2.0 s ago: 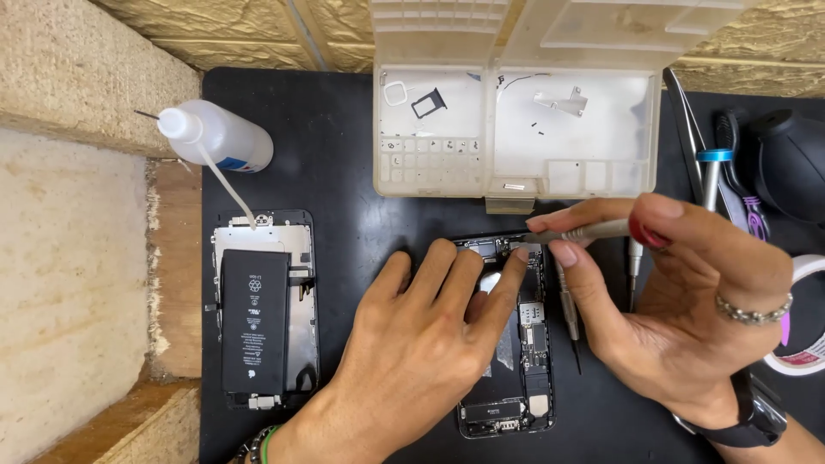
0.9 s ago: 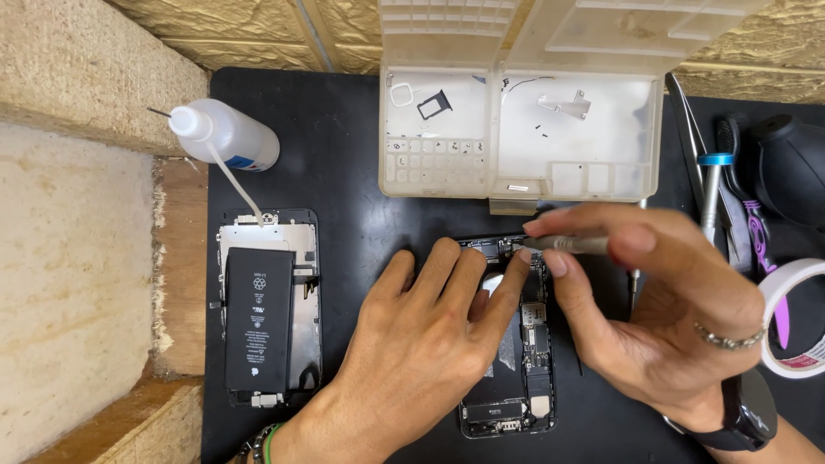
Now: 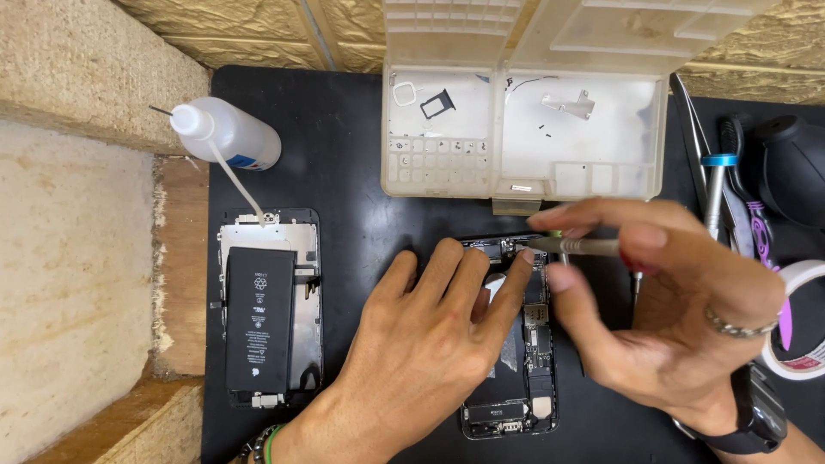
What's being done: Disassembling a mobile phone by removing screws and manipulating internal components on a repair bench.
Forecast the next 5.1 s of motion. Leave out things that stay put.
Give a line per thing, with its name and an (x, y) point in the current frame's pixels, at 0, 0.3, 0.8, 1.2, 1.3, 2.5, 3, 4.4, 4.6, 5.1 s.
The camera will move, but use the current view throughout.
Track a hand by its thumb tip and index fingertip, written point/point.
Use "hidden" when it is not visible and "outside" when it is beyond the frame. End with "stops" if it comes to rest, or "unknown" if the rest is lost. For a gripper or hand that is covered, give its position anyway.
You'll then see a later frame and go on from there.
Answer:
red-capped silver screwdriver: (586, 246) (585, 244) (595, 231) (601, 230) (598, 230) (583, 246) (604, 233) (742, 212) stops
left hand: (481, 277)/(520, 253) (486, 275)/(522, 250) (483, 276)/(520, 253) (484, 275)/(521, 251) (483, 276)/(520, 253) (439, 255)/(482, 246) (437, 259)/(481, 244) (504, 226)/(538, 238) (491, 233)/(535, 238) (510, 243)/(541, 239)
right hand: (547, 262)/(646, 227) (532, 264)/(645, 230) (557, 240)/(639, 201) (564, 230)/(654, 194) (564, 231)/(647, 195) (548, 257)/(624, 234) (563, 236)/(669, 212) (689, 221)/(700, 216) (694, 220)/(705, 211) (699, 216)/(701, 211)

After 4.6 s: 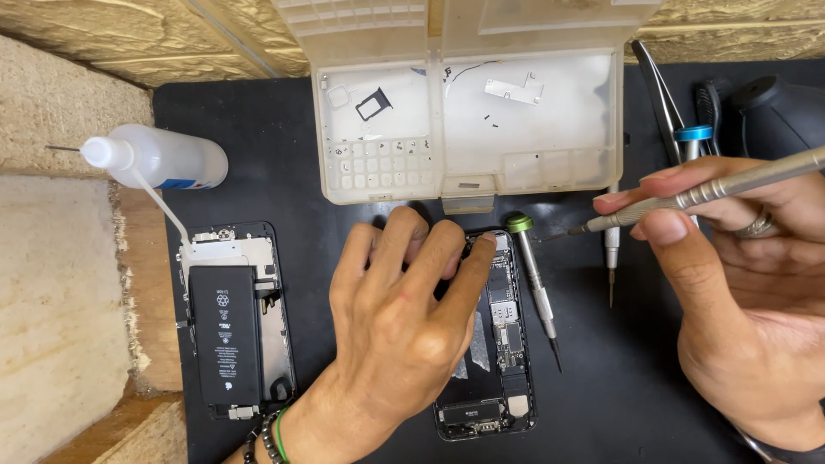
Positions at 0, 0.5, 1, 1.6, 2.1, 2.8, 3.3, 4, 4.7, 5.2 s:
red-capped silver screwdriver: (703, 193) (706, 197) (692, 202) (673, 211) (673, 213) (644, 229) (635, 233) (539, 310) (582, 269) (649, 239)
left hand: (434, 236)/(482, 237) (453, 245)/(486, 238) (443, 239)/(489, 236) (454, 234)/(485, 232) (461, 231)/(488, 235) (489, 304)/(467, 278) (485, 315)/(470, 311) (335, 328)/(311, 373) (344, 305)/(343, 344) (342, 321)/(352, 355)
right hand: (656, 204)/(666, 194) (662, 199)/(664, 193) (652, 201)/(657, 198) (621, 227)/(664, 229) (624, 226)/(661, 226) (599, 252)/(611, 264) (599, 255)/(738, 143) (488, 311)/(596, 260) (528, 270)/(552, 283) (599, 239)/(621, 249)

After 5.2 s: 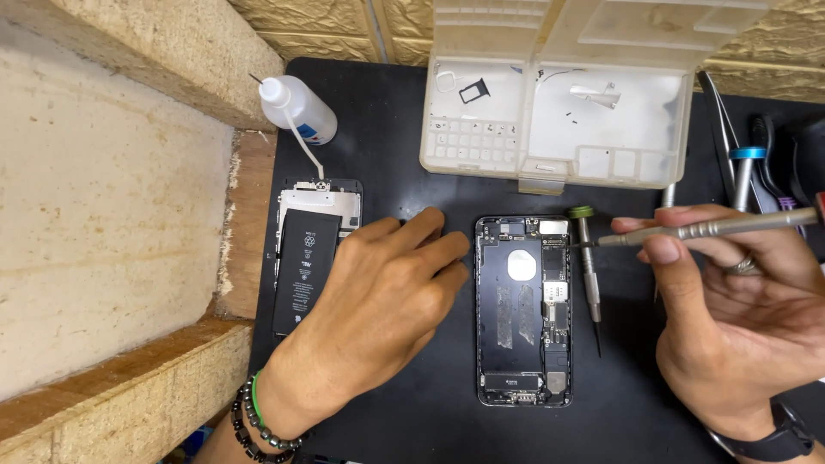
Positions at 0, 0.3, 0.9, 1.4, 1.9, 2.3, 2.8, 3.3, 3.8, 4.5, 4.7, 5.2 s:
red-capped silver screwdriver: (706, 228) (723, 223) (765, 296) (752, 300) (754, 298) (747, 294) (751, 292) (747, 293) (743, 296) (740, 292) (755, 288) (714, 232)
left hand: (414, 274)/(423, 301) (434, 260)/(445, 272) (547, 285)/(552, 299) (549, 291)/(555, 301) (550, 288)/(554, 294) (549, 287)/(557, 291) (548, 285)/(556, 286) (562, 301)/(568, 287) (559, 302)/(563, 294) (559, 302)/(567, 285) (557, 295)/(565, 272) (525, 265)/(552, 224)
right hand: (659, 227)/(679, 236) (675, 223)/(691, 232) (708, 276)/(692, 325) (662, 301)/(647, 294) (662, 298)/(653, 288) (649, 312)/(642, 302) (666, 283)/(657, 304) (645, 320)/(628, 303) (655, 304)/(641, 300) (657, 302)/(636, 297) (689, 270)/(721, 297) (651, 227)/(817, 190)

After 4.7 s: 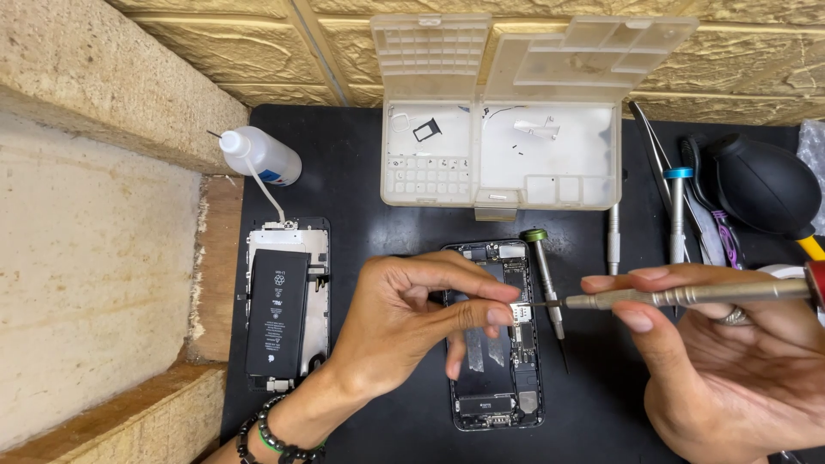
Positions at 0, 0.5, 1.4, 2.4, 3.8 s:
red-capped silver screwdriver: (687, 296) (646, 248) (624, 249) (596, 260) (606, 275)
left hand: (507, 317)/(514, 294) (485, 287)/(505, 247) (487, 292)/(503, 236) (491, 269)/(499, 240) (485, 283)/(505, 233)
right hand: (631, 283)/(660, 307) (596, 244)/(720, 207) (573, 253)/(667, 232) (640, 240)/(578, 251) (597, 286)/(580, 269)

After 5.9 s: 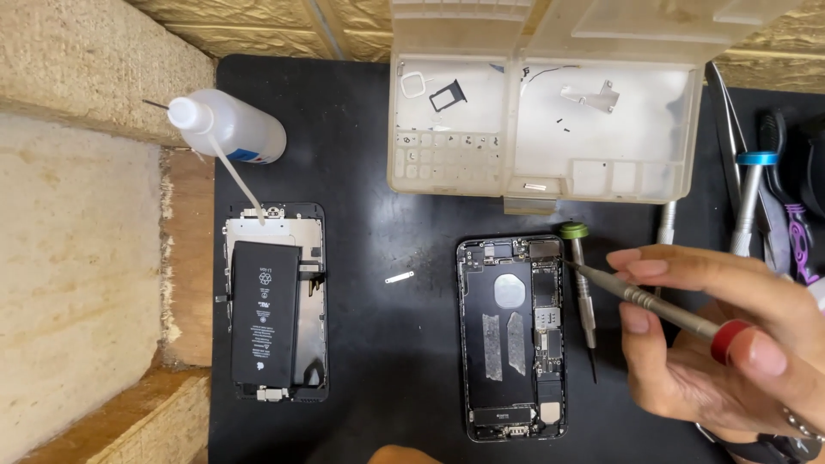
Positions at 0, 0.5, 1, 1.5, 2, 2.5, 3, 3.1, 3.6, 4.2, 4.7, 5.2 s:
red-capped silver screwdriver: (657, 307) (664, 308) (671, 299) (688, 281) (722, 260) (739, 339) (741, 357) (741, 357) (736, 352) (729, 348) (729, 339) (750, 258)
right hand: (677, 319)/(634, 279) (721, 326)/(633, 286) (644, 306)/(656, 273) (641, 265)/(801, 296) (691, 253)/(708, 255) (707, 321)/(722, 327) (679, 332)/(656, 363) (676, 336)/(653, 363) (675, 332)/(655, 368) (667, 327)/(635, 353) (668, 322)/(629, 321) (705, 241)/outside

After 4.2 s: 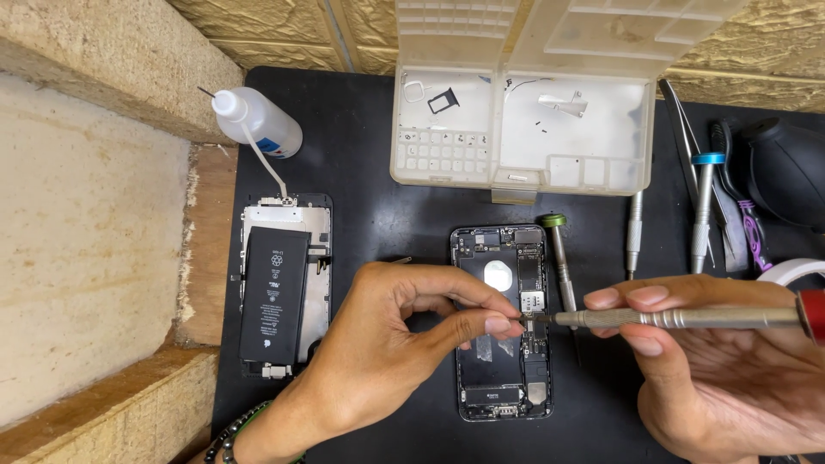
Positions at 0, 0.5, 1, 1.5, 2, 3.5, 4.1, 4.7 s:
red-capped silver screwdriver: (683, 318) (684, 314) (690, 235) (687, 218) (689, 217) (751, 184) (704, 198) (726, 181)
left hand: (509, 313)/(518, 320) (507, 314)/(516, 305) (482, 428)/(463, 254) (496, 447)/(484, 247) (521, 448)/(494, 253) (462, 286)/(487, 306) (405, 353)/(401, 351) (504, 437)/(501, 366)
right hand: (632, 305)/(605, 328) (634, 302)/(601, 302) (657, 226)/outside (658, 212)/(820, 167) (666, 212)/outside (748, 171)/outside (713, 190)/(712, 209) (729, 173)/outside

